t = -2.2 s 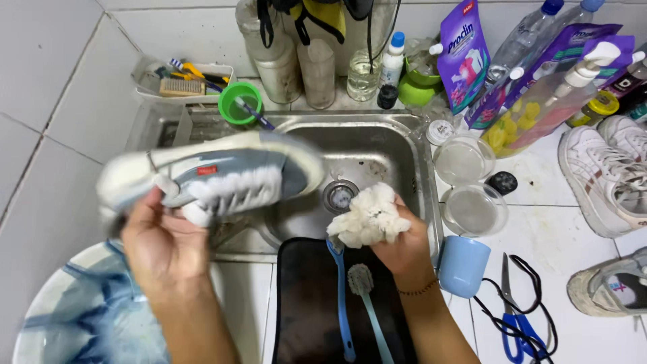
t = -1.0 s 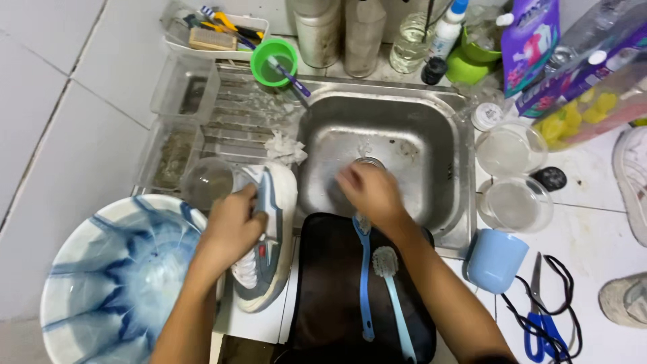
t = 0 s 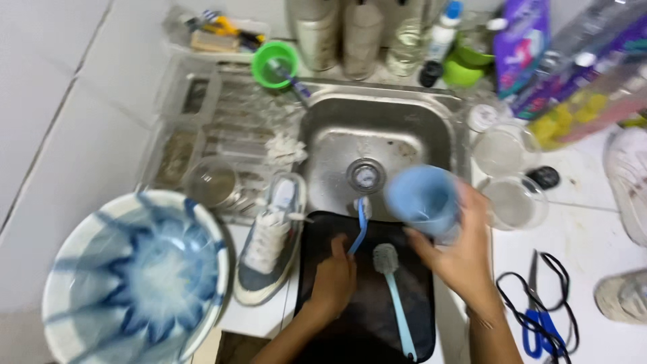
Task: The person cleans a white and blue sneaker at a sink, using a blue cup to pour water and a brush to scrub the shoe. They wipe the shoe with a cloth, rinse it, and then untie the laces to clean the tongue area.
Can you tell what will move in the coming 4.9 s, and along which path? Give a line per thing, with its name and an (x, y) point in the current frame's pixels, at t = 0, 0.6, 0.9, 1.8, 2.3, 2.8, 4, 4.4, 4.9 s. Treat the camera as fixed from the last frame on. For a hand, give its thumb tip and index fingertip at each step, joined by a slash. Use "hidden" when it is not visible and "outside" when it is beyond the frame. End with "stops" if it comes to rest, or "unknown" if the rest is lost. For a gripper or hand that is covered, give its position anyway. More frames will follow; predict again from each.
light blue plastic cup: (425, 202) (158, 292) (237, 192) (464, 176) (465, 173) (471, 168) (539, 150) (554, 149) (436, 146)
blue long-handled brush: (357, 241) (333, 235) (369, 216) (395, 203) (387, 189) (382, 190) (391, 184) (409, 164) (372, 186)
left hand: (350, 257)/(345, 240) (327, 247)/(329, 237) (347, 230)/(348, 229) (377, 211)/(376, 213) (382, 192)/(381, 195) (377, 192)/(376, 193) (371, 211)/(369, 206) (382, 186)/(396, 171) (368, 195)/(371, 185)
right hand: (409, 231)/(448, 178) (184, 281)/(130, 281) (253, 226)/(237, 158) (467, 200)/(479, 156) (470, 200)/(479, 154) (479, 194)/(481, 149) (518, 178)/(568, 127) (527, 181)/(590, 130) (417, 166)/(436, 136)

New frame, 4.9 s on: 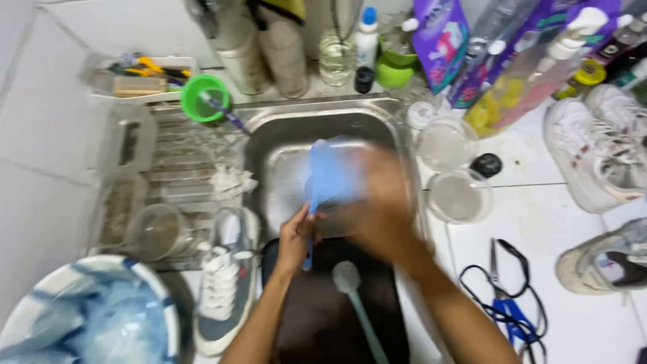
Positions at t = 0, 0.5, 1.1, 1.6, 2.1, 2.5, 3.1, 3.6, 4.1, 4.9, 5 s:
blue-grey and white sneaker: (224, 281) (224, 281) (224, 281) (224, 281) (224, 281) (224, 281) (224, 281) (224, 281) (224, 277) (348, 290) (354, 300)
light blue plastic cup: (339, 174) outside (158, 224) (311, 162) (380, 210) (278, 334) outside stops
blue long-handled brush: (313, 207) (270, 239) (289, 249) (298, 230) (301, 225) (296, 203) (288, 266) (353, 295) (366, 311) (453, 285) (458, 292)
pale teal long-handled brush: (361, 312) (361, 312) (361, 312) (361, 312) (361, 312) (361, 312) (361, 312) (361, 312) (358, 316) (441, 285) (447, 289)
white shoelace: (218, 282) (218, 282) (218, 282) (218, 282) (218, 282) (218, 282) (218, 282) (218, 282) (266, 278) (345, 272) (349, 275)
left hand: (311, 216)/(316, 204) (265, 256)/(278, 247) (285, 249)/(284, 231) (294, 242)/(295, 225) (287, 243)/(297, 233) (292, 240)/(293, 209) (289, 278)/(282, 259) (325, 323)/(334, 293) (230, 264)/(231, 253) (336, 333)/(345, 322) (342, 331)/(341, 332)
right hand: (331, 193)/(342, 161) outside (210, 235)/(140, 194) (337, 189)/(307, 138) (369, 240)/(404, 177) outside/(304, 290) outside/(51, 340) (347, 278)/(338, 267) (349, 334)/(369, 315) (438, 302)/(453, 300) (446, 303)/(462, 298)

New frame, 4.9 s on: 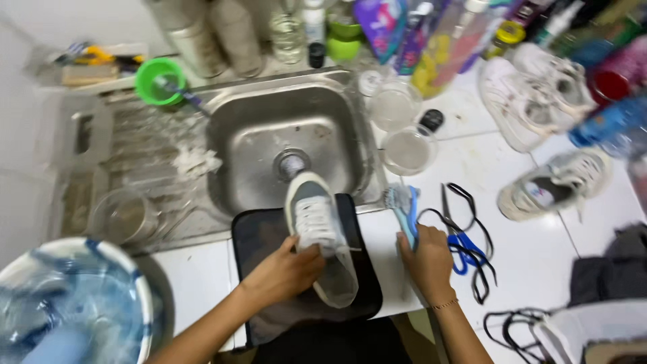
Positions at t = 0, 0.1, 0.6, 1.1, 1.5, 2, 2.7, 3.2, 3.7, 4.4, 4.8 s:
blue long-handled brush: (413, 220) (418, 224) (425, 229) (425, 244) stops
white shoelace: (316, 224) (322, 225) (321, 236) (310, 235) (313, 236) (318, 238) (317, 244) (320, 236) (317, 231) (317, 242) (316, 241)
left hand: (313, 272)/(320, 262) (317, 267)/(316, 268) (306, 291)/(323, 289) (321, 276)/(312, 258) (313, 277)/(291, 299) (312, 277)/(300, 267) (315, 271)/(319, 255) (347, 292)/(335, 293) (337, 271)/(332, 270) (310, 309)/(317, 300) (310, 277)/(306, 283)
right hand: (402, 235)/(415, 232) (408, 234)/(421, 227) (414, 233)/(435, 216) (329, 265)/(318, 253) (315, 266)/(323, 270) (333, 266)/(342, 273) (338, 276)/(345, 250) (345, 271)/(359, 266) (345, 273)/(348, 260) (338, 274)/(339, 253) (316, 269)/(309, 266)

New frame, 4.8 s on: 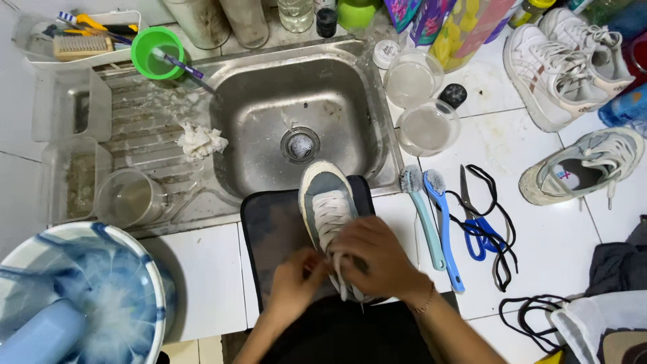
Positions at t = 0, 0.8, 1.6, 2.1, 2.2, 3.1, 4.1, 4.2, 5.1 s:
blue-grey and white sneaker: (333, 229) (330, 230) (330, 232) (323, 227) (319, 228) (309, 226) (310, 227) (310, 227) (318, 229)
white shoelace: (334, 226) (329, 220) (330, 231) (324, 225) (318, 226) (311, 224) (310, 227) (311, 227) (316, 226)
left hand: (326, 262)/(322, 268) (334, 263)/(326, 278) (306, 244)/(299, 252) (304, 248)/(299, 262) (291, 239)/(287, 251) (284, 236)/(282, 257) (302, 250)/(310, 265) (299, 254)/(307, 264) (346, 259)/(337, 268)
right hand: (337, 257)/(329, 253) (320, 233)/(319, 233) (363, 266)/(363, 256) (325, 258)/(335, 263) (333, 259)/(338, 261) (315, 252)/(325, 259) (308, 258)/(320, 244) (309, 259)/(321, 245) (342, 240)/(343, 243)

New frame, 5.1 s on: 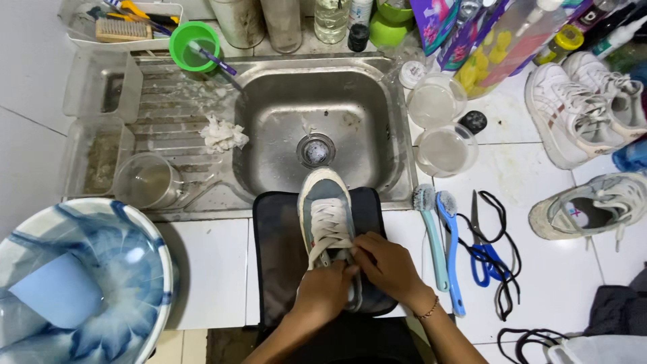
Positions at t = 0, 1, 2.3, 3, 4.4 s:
blue-grey and white sneaker: (329, 236) (335, 232) (349, 239) (354, 240) (316, 245)
white shoelace: (330, 233) (336, 227) (365, 234) (355, 231) (316, 233)
left hand: (354, 269)/(342, 276) (345, 276)/(338, 279) (353, 275)/(346, 288) (363, 314)/(359, 313) (302, 240)/(289, 257)
right hand: (354, 250)/(354, 253) (364, 215)/(371, 227) (412, 222)/(407, 206) (347, 248)/(335, 242) (317, 254)/(343, 262)

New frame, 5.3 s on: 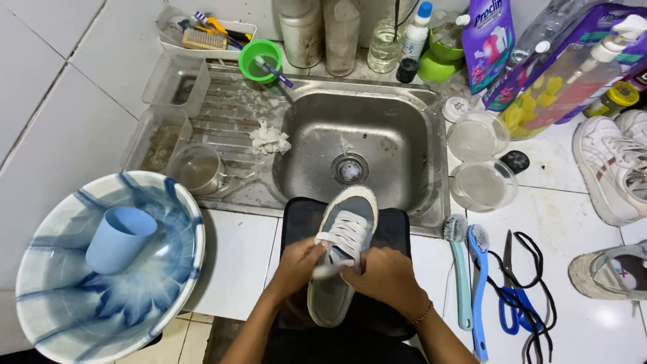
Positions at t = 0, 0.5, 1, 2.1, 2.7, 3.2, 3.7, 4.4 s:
blue-grey and white sneaker: (342, 255) (342, 255) (343, 254) (346, 253) (343, 245) (346, 246) (350, 248) (353, 246)
white shoelace: (344, 241) (340, 244) (335, 241) (325, 235) (344, 234) (350, 227) (355, 232) (357, 237)
left hand: (326, 244)/(325, 256) (314, 243)/(319, 254) (289, 219)/(282, 242) (237, 211)/(245, 221) (367, 290)/(337, 300) (359, 277)/(351, 292) (360, 278)/(351, 283) (368, 283)/(358, 265)
right hand: (340, 269)/(369, 282) (355, 269)/(380, 280) (358, 272)/(376, 284) (364, 273)/(385, 287) (357, 256)/(368, 263) (364, 241)/(374, 250) (373, 250)/(382, 257) (368, 257)/(364, 268)

